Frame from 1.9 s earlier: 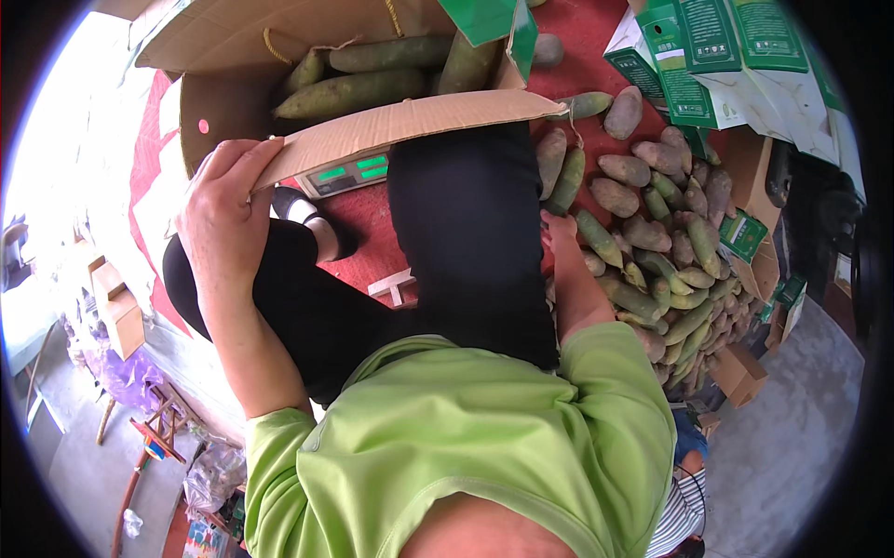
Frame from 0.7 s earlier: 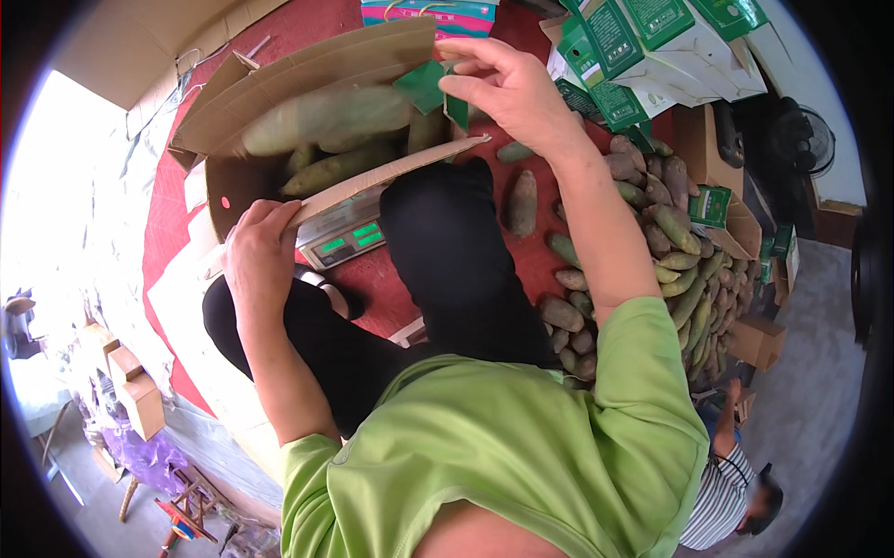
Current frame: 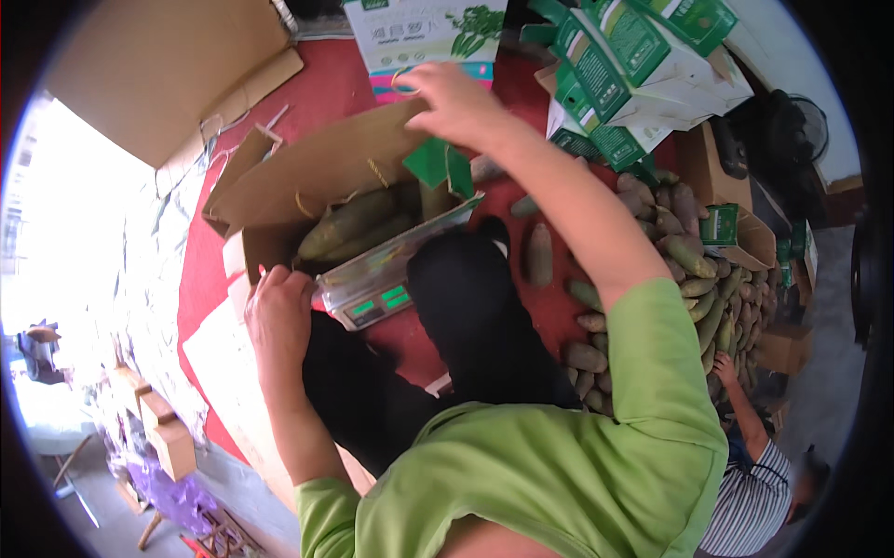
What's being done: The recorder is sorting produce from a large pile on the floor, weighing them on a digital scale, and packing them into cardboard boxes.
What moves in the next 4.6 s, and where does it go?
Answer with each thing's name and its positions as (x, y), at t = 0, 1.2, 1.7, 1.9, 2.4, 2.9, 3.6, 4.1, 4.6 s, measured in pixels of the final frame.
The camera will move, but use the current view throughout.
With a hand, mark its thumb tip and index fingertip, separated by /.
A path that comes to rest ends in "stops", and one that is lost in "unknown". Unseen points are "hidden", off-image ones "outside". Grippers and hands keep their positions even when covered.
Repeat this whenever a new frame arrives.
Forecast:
green and white cardboard gift box: (346, 216) (242, 431) (308, 460) (307, 464) (316, 428) hidden hidden hidden hidden
green and white cardboard gift box: (691, 22) (691, 22) (691, 22) (691, 22) (691, 22) outside outside hidden (263, 158)
left hand: (308, 284)/(304, 283) (252, 493)/(245, 488) (296, 522)/(294, 516) (303, 469)/(301, 458) (342, 344)/(344, 333) (337, 305)/(339, 294) (323, 274)/(323, 262) (301, 297)/(300, 285) (236, 366)/(232, 356)
right hand: (411, 119)/(399, 86) (224, 389)/(222, 378) (258, 439)/(252, 429) (227, 376)/(228, 368) (507, 126)/(503, 117) (653, 30)/(674, 29) outside (625, 56)/(650, 28) (428, 175)/(427, 148)

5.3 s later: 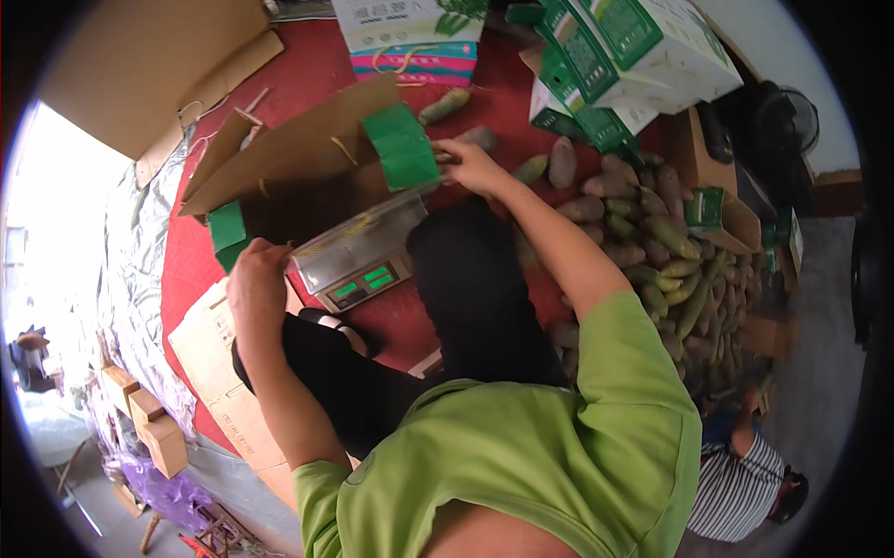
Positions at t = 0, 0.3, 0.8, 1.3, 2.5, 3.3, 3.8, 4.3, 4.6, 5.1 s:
green and white cardboard gift box: (319, 195) (334, 198) (334, 190) (327, 191) (316, 217) (336, 205) (340, 191) (328, 195) (323, 196) (325, 208)
brown dirt-covered radish: (524, 247) (524, 247) (524, 247) (508, 223) (330, 203) (372, 194) stops
long green radish: (579, 276) (579, 276) (579, 276) (579, 276) (579, 276) (579, 276) (531, 235) (518, 232) (516, 169) (333, 127)
left hand: (282, 259)/(288, 251) (277, 257)/(282, 252) (284, 273)/(285, 260) (290, 287)/(292, 268) (294, 277)/(300, 269) (295, 277)/(295, 267) (295, 282)/(297, 266) (293, 292)/(299, 271) (296, 282)/(298, 270) (299, 277)/(301, 267)
right hand: (436, 170)/(421, 146) (455, 171)/(443, 152) (524, 243)/(546, 227) (500, 256)/(530, 230) (348, 213)/(316, 176) (506, 155)/(506, 143) (523, 240)/(544, 215) (513, 249)/(529, 226) (512, 186)/(524, 159) (338, 112)/(330, 46)

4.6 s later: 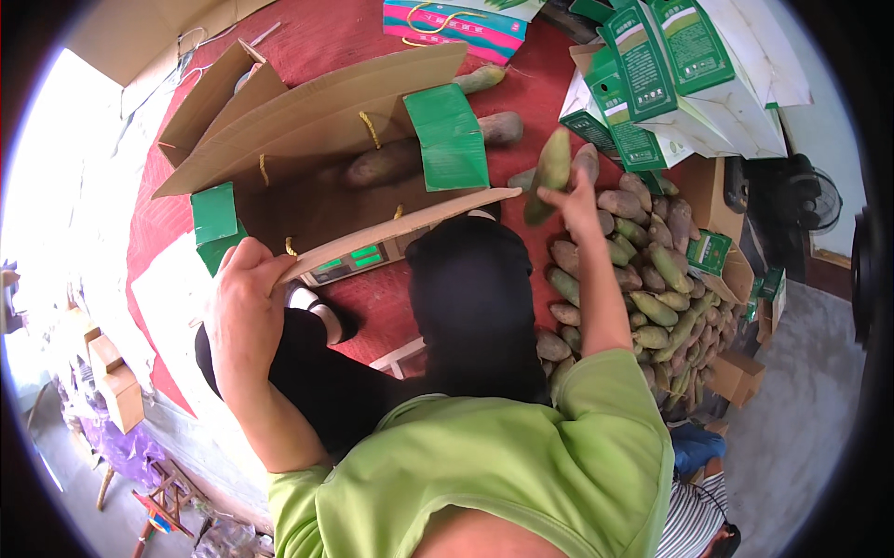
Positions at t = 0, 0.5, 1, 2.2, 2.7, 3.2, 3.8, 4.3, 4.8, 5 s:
green and white cardboard gift box: (335, 174) (334, 185) (351, 175) (334, 180) (331, 178) (322, 197) (349, 184) (352, 165) stops
long green radish: (549, 174) (399, 78) hidden (381, 207) stops
yellow-green radish with long root: hidden hidden hidden (630, 231) (603, 176) (389, 96) (355, 179) stops
left hand: (284, 274)/(288, 258) (288, 268)/(291, 255) (285, 264)/(287, 249) (285, 278)/(287, 261) (288, 270)/(292, 259) (291, 272)/(290, 259) (279, 269)/(278, 253) (269, 259)/(265, 250) (268, 267)/(269, 253) (271, 271)/(277, 255)
right hand: (539, 192)/(557, 165) (402, 74)/outside (465, 120)/(458, 81) (624, 229)/(616, 245) (707, 175)/(689, 206) outside/(455, 2) (575, 127)/(571, 156) (521, 321)/(524, 322) (563, 280)/(570, 266) (572, 268)/(580, 246)

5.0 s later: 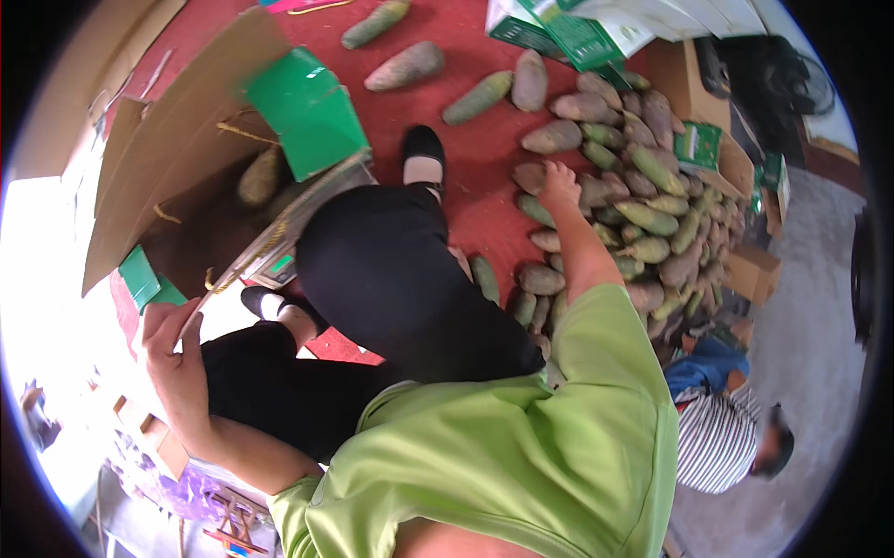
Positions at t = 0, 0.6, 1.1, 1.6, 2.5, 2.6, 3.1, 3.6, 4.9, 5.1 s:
green and white cardboard gift box: (230, 181) (223, 192) (201, 205) (189, 225) (224, 191) (226, 189) (220, 191) (218, 202) (205, 233) (210, 213)
plump brown radish: (535, 177) (530, 184) (510, 92) (149, 202) hidden hidden hidden hidden hidden hidden
thick green radish: (534, 209) (534, 209) (534, 209) (534, 209) (534, 209) (534, 209) (549, 217) (539, 219) (226, 174) (226, 200)
left hand: (191, 318)/(190, 301) (201, 328)/(196, 302) (203, 319)/(201, 301) (204, 313)/(206, 299) (198, 311)/(194, 300) (196, 310)/(190, 302) (203, 316)/(200, 300) (208, 329)/(205, 305) (208, 310)/(207, 300) (210, 309)/(208, 295)
right hand: (544, 189)/(548, 163) (537, 192)/(537, 169) (528, 112)/(548, 61) (177, 209)/(176, 111) (503, 153)/(507, 137) (522, 194)/(527, 182) (534, 221)/(526, 193) (532, 225)/(525, 207) (211, 176)/(189, 107) (384, 79)/(370, 42)

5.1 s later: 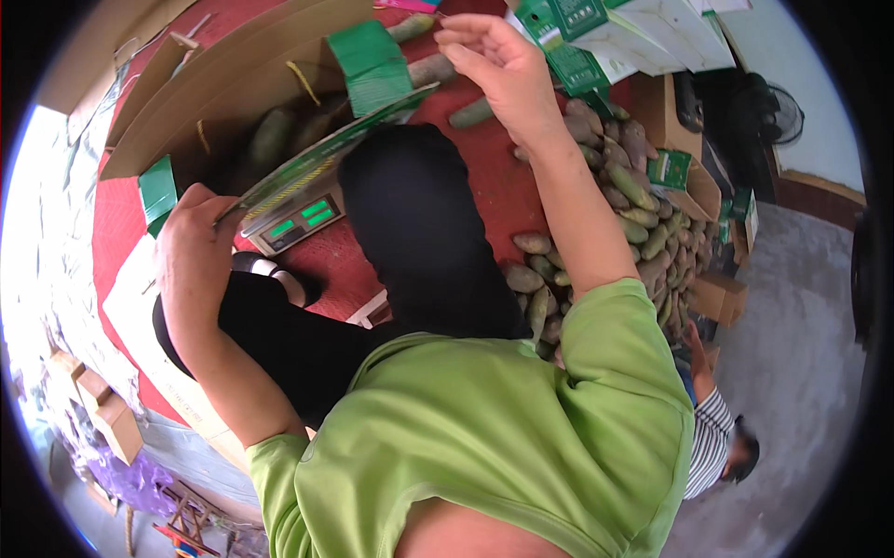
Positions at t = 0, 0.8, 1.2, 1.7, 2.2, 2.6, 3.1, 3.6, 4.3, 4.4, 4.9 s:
green and white cardboard gift box: (265, 126) (282, 113) (267, 119) (261, 120) (259, 133) (259, 141) (262, 146) (261, 150) (278, 124) (291, 120) (282, 119)
olive-green radish: (621, 255) (621, 255) (620, 252) (636, 221) (532, 18) (264, 154) hidden hidden hidden hidden hidden
left hand: (235, 216)/(236, 205) (218, 211)/(211, 208) (220, 220)/(218, 211) (234, 220)/(233, 210) (237, 217)/(235, 208) (237, 212)/(233, 203) (244, 207)/(234, 201) (246, 207)/(228, 197) (233, 215)/(222, 199) (239, 209)/(228, 191) (227, 216)/(219, 203)
right hand: (451, 49)/(443, 24) (576, 253)/(580, 255) (606, 241)/(599, 237) (663, 216)/(653, 222) (688, 15)/(691, 69) (333, 46)/(344, 49) (530, 161)/(527, 160) (517, 197)/(515, 194) (538, 234)/(538, 233) (546, 248)/(548, 246) (525, 251)/(527, 230)

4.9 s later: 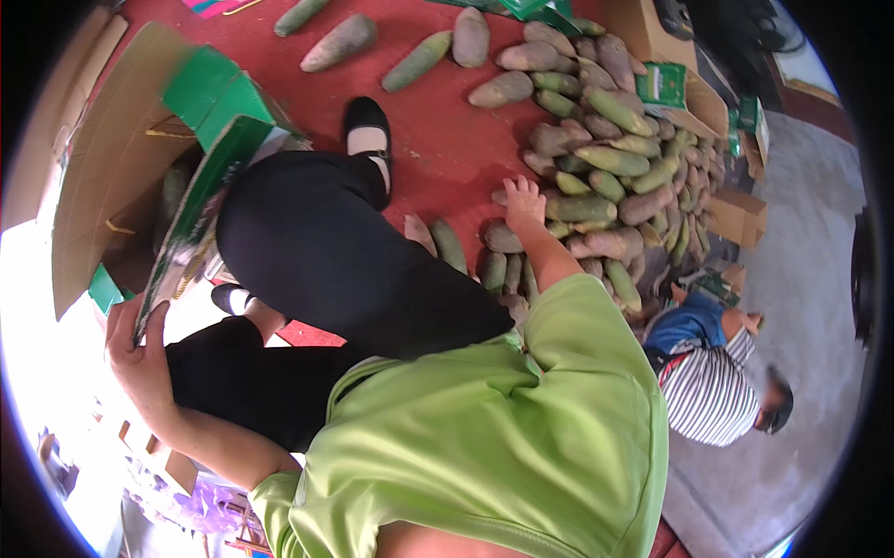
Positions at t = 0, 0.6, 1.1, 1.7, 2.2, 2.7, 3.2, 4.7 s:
green and white cardboard gift box: (168, 188) (149, 197) (139, 213) (120, 240) (112, 264) (117, 385) (242, 452) hidden
small brown radish: (506, 198) (502, 197) (387, 44) (149, 240) (149, 240) (149, 240) hidden hidden
left hand: (155, 308)/(144, 298) (171, 315)/(160, 303) (171, 311)/(167, 303) (156, 316)/(150, 306) (135, 354)/(136, 361) (168, 452)/(166, 457) (270, 494)/(269, 497) (192, 259)/(190, 251)
right hand: (510, 205)/(508, 181) (508, 206)/(504, 186) (392, 74)/(391, 12) (128, 79)/(98, 61) (84, 119)/(85, 115) (60, 343)/(61, 339) (209, 428)/(207, 422) unknown

